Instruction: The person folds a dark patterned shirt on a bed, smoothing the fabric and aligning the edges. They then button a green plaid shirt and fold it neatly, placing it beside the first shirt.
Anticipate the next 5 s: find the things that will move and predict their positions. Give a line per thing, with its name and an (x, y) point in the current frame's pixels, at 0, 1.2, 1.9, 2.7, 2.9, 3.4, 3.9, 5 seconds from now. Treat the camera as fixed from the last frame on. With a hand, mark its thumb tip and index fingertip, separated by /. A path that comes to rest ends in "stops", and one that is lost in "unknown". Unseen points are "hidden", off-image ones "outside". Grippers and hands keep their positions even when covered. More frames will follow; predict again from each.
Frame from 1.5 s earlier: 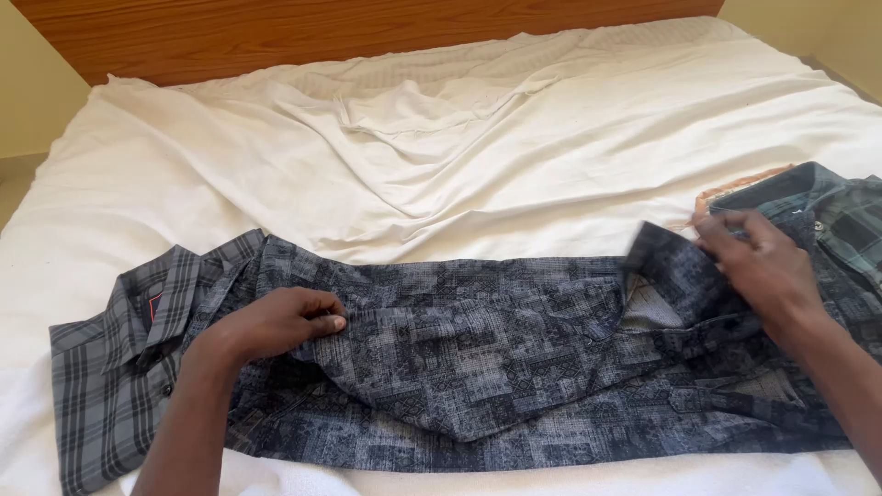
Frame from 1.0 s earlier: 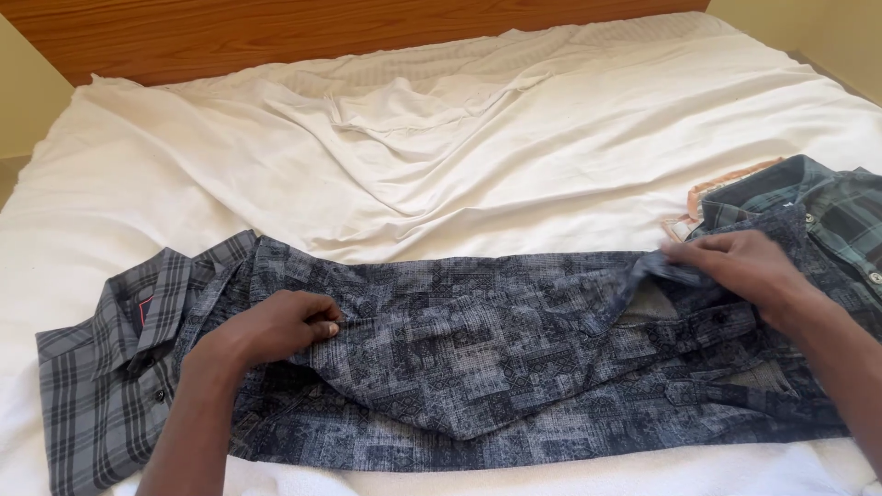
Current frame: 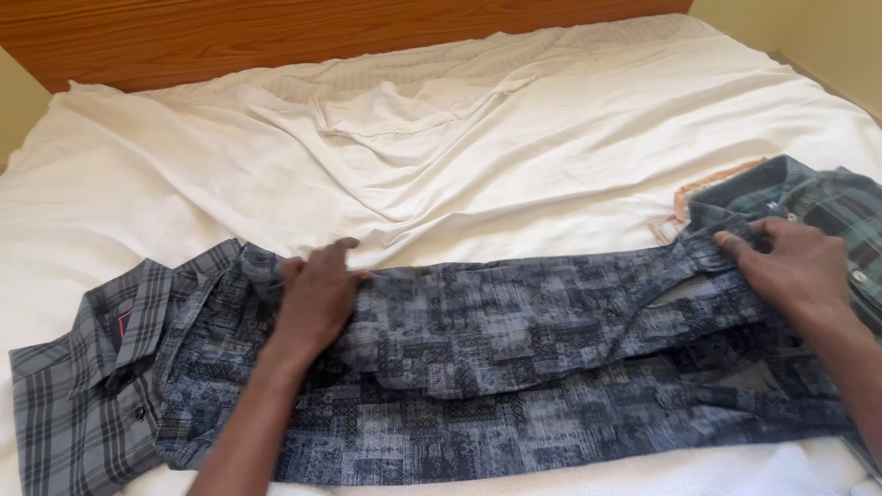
dark blue patterned shirt: (482, 365) (501, 362) (487, 353) (487, 354) (485, 356) (488, 358) (489, 358) (439, 365)
left hand: (369, 272)/(352, 245) (512, 293)/(485, 246) (363, 303)/(324, 256) (446, 315)/(405, 273) (451, 317)/(411, 273) (452, 318)/(413, 276) (450, 317)/(413, 275) (595, 348)/(499, 321)
right hand: (724, 242)/(766, 238) (590, 268)/(612, 234) (616, 301)/(631, 242) (693, 270)/(717, 214) (711, 265)/(756, 205) (731, 275)/(813, 253) (742, 286)/(801, 266) (629, 305)/(655, 288)

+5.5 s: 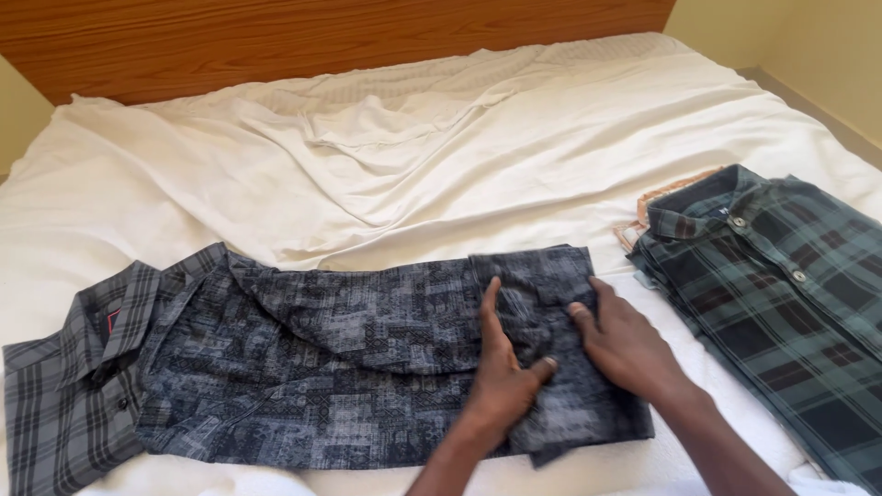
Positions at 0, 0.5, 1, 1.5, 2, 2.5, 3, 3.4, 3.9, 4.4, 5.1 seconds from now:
dark blue patterned shirt: (397, 361) (390, 358) (379, 357) (374, 357) (377, 362) (379, 365) (506, 331) (513, 319) (450, 319) (435, 327) (460, 311)
left hand: (557, 362)/(492, 277) (480, 373)/(420, 283) (485, 357)/(467, 321) (499, 329)/(479, 288) (494, 324)/(446, 282) (482, 317)/(437, 281) (530, 338)/(510, 294) (507, 292)/(519, 281) (428, 278)/(403, 283) (368, 297)/(354, 306) (368, 290)/(354, 296)
right hand: (575, 305)/(599, 279) (521, 350)/(529, 287) (504, 343)/(520, 277) (495, 336)/(497, 291) (527, 299)/(546, 257) (552, 316)/(598, 316) (645, 275)/(676, 273) (646, 242)/(675, 231) (516, 299)/(532, 258) (476, 305)/(536, 251) (493, 280)/(522, 270)

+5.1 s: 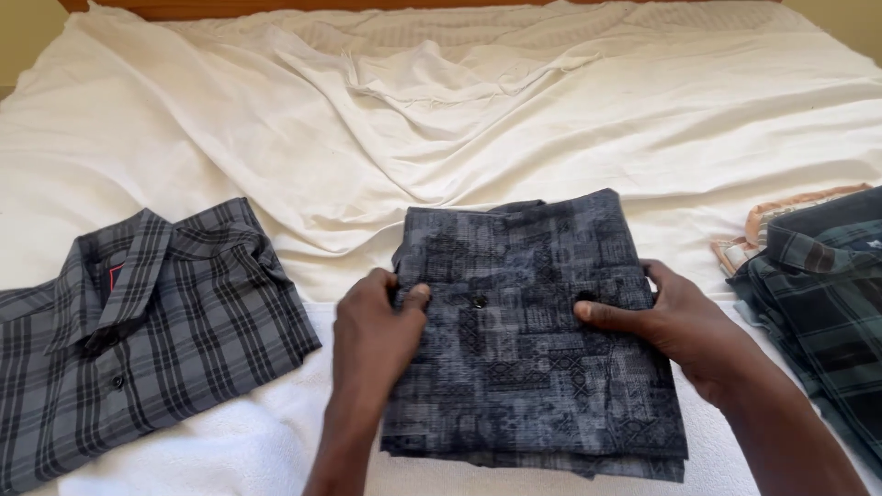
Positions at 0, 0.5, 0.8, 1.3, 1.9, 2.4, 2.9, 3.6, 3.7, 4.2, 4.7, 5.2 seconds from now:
dark blue patterned shirt: (526, 333) (518, 345) (514, 341) (530, 335) (629, 313) (541, 410) (542, 423) (546, 432) (542, 432) (533, 415) (533, 416) (541, 414)
left hand: (418, 293)/(397, 294) (514, 318)/(483, 265) (495, 293)/(433, 247) (484, 283)/(433, 245) (435, 227)/(461, 189) (454, 302)/(412, 290) (431, 283)/(413, 275) (524, 333)/(503, 348) (542, 363)/(513, 364) (520, 340)/(455, 282) (445, 307)/(388, 264) (467, 347)/(408, 278)
right hand: (578, 305)/(601, 289) (500, 341)/(513, 282) (538, 308)/(567, 250) (585, 305)/(577, 318) (615, 233)/(588, 165) (629, 463)/(616, 402) (622, 318)/(649, 294) (573, 375)/(591, 370) (556, 392)/(565, 369) (551, 370)/(577, 312) (592, 339)/(609, 288) (598, 362)/(624, 346)

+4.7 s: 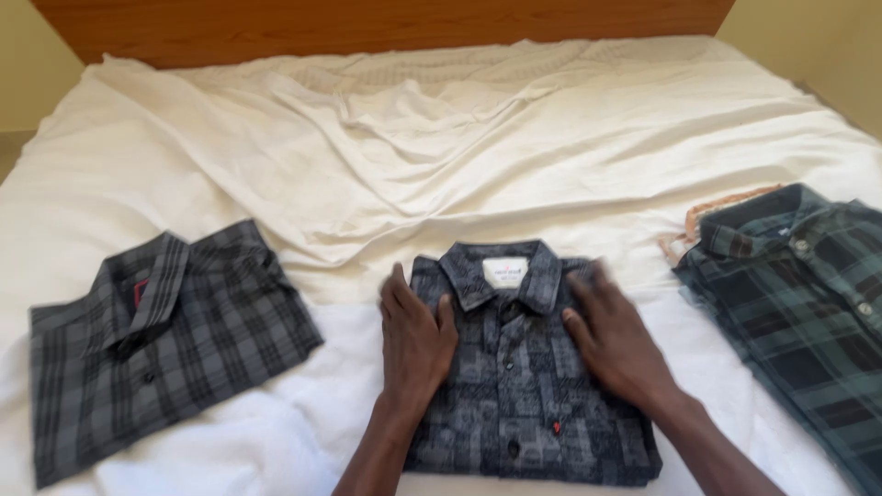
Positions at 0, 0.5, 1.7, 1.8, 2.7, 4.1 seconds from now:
dark blue patterned shirt: (524, 365) (531, 354) (204, 341) (217, 345) (126, 341) (140, 330)
green plaid shirt: (806, 317) (806, 317) (806, 317) (806, 317) (806, 317) (793, 220)
left hand: (446, 297)/(396, 265) (468, 324)/(413, 277) (96, 358)/(92, 383) (105, 364)/(89, 368) (114, 303)/(51, 283) (430, 283)/(442, 273)
right hand: (571, 314)/(582, 272) (575, 328)/(599, 320) (237, 295)/(298, 270) (250, 292)/(306, 287) (338, 354)/(360, 307) (745, 237)/(743, 227)

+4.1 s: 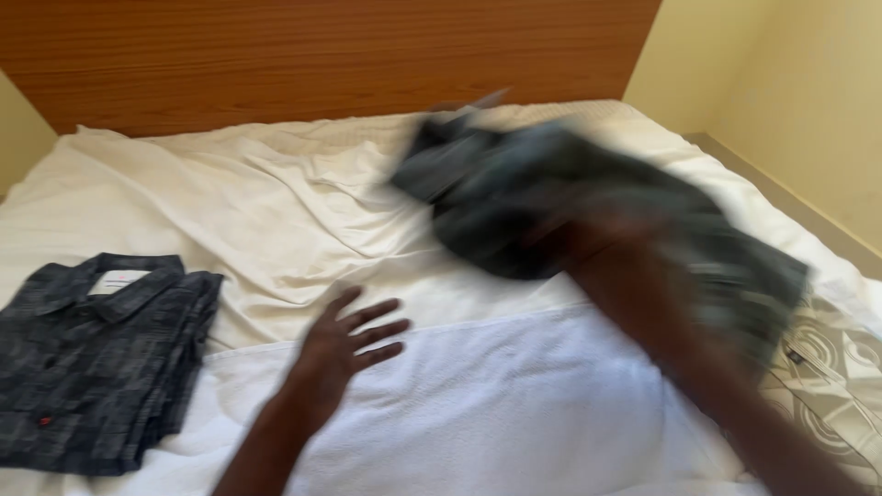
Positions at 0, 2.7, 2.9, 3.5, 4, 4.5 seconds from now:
green plaid shirt: (606, 214) (530, 326) (526, 328) (513, 330) (501, 339) (504, 338)
left hand: (348, 289)/(368, 284) (333, 377)/(323, 367) (329, 373)/(321, 362) (340, 365)/(335, 368) (346, 362)/(342, 353) (346, 373)/(343, 371)

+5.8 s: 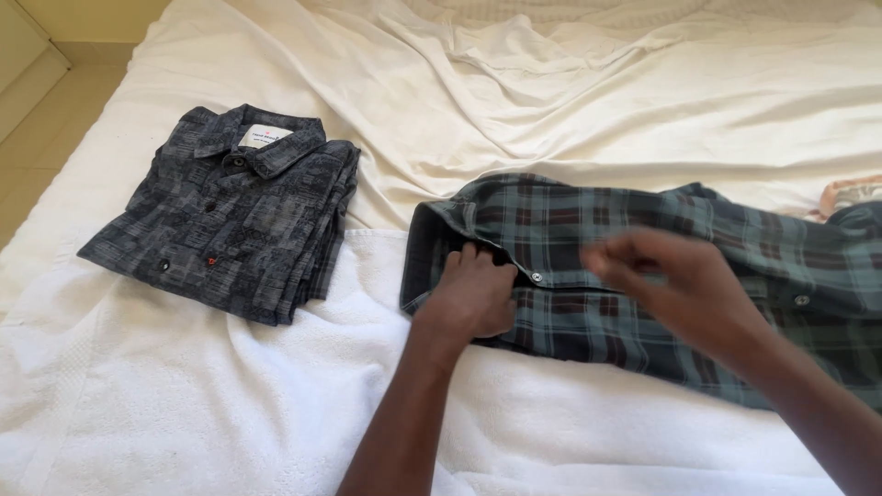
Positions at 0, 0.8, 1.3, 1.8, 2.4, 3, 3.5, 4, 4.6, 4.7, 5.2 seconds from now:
green plaid shirt: (655, 289) (682, 301) (673, 298) (690, 302) (696, 301) (683, 299) (679, 297) (676, 301) (670, 307) (675, 306) (643, 290)
left hand: (511, 309)/(504, 284) (544, 284)/(539, 280) (545, 291)/(538, 291) (559, 309)/(542, 289) (614, 301)/(594, 298) (620, 309)/(611, 316) (618, 304)/(613, 310) (622, 312)/(618, 315) (567, 283)/(551, 263) (479, 269)/(448, 232) (320, 230)/(303, 191)
right hand: (600, 269)/(590, 254) (559, 294)/(558, 281) (561, 293)/(566, 288) (591, 267)/(590, 258) (645, 318)/(650, 291) (650, 305)/(653, 295) (638, 318)/(640, 301) (643, 315)/(650, 308) (659, 298)/(663, 283) (655, 310)/(665, 283) (650, 313)/(652, 294)

